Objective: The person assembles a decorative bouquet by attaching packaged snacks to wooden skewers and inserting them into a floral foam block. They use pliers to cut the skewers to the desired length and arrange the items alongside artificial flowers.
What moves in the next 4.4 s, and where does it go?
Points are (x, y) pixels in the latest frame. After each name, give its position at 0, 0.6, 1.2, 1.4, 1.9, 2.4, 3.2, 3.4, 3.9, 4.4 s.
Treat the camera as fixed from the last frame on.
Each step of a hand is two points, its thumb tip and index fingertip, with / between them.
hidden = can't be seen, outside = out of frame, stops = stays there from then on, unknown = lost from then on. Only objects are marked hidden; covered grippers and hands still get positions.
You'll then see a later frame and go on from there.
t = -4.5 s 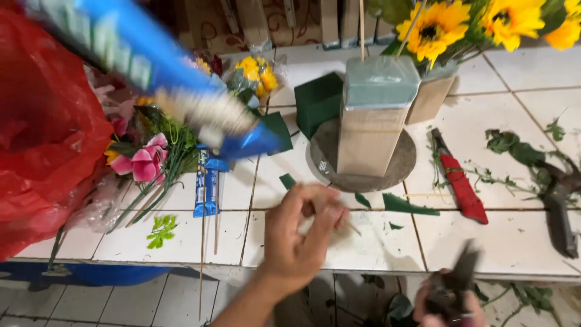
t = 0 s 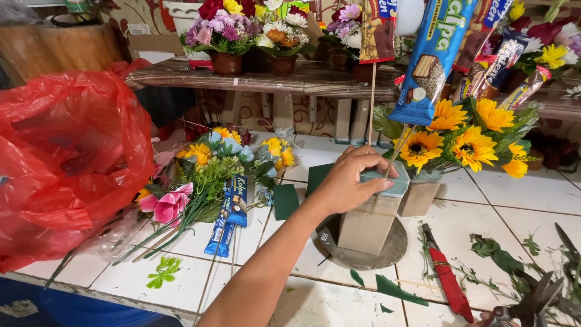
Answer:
large blue Kalpa snack pack on a wooden skewer: (433, 56) (429, 64) (374, 104) (295, 120) (277, 144) (279, 150) (280, 153) (283, 148) (405, 93) (408, 62)
pink-handled cutting pliers: hidden hidden outside outside outside outside outside outside (530, 296) (513, 290)
left hand: (390, 184)/(394, 175) (391, 183)/(394, 175) (401, 226)/(405, 226) (383, 250)/(384, 252) (373, 261)/(379, 266) (375, 265)/(377, 274) (381, 275)/(387, 281) (381, 271)/(386, 279) (404, 129)/(402, 141) (397, 126)/(393, 134)

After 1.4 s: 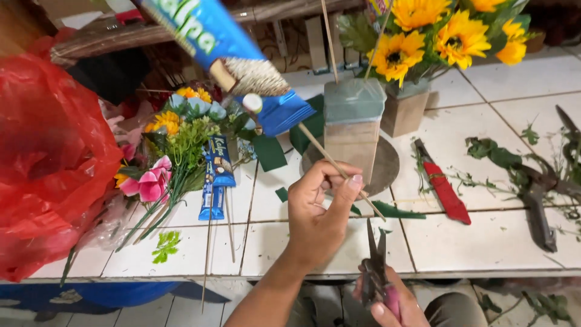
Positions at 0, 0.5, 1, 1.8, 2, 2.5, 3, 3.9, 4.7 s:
large blue Kalpa snack pack on a wooden skewer: (222, 50) (210, 86) (216, 94) (218, 97) (219, 90) outside outside outside outside
pink-handled cutting pliers: (376, 272) (379, 263) (376, 264) (386, 277) (409, 279) (524, 185) (508, 183) stops
left hand: (357, 178)/(360, 180) (347, 192)/(356, 195) (351, 196)/(357, 203) (358, 204)/(367, 208) (357, 201)/(366, 207) (360, 28)/(360, 44) (357, 28)/(355, 40) (355, 31)/(355, 40) (358, 33)/(358, 37)
right hand: (375, 298)/(363, 267) (369, 284)/(361, 272) (367, 286)/(357, 273) (372, 295)/(372, 278) (389, 293)/(396, 275) (502, 193)/(502, 193) (490, 197)/(484, 197) (490, 197)/(478, 196) (490, 198)/(475, 203)

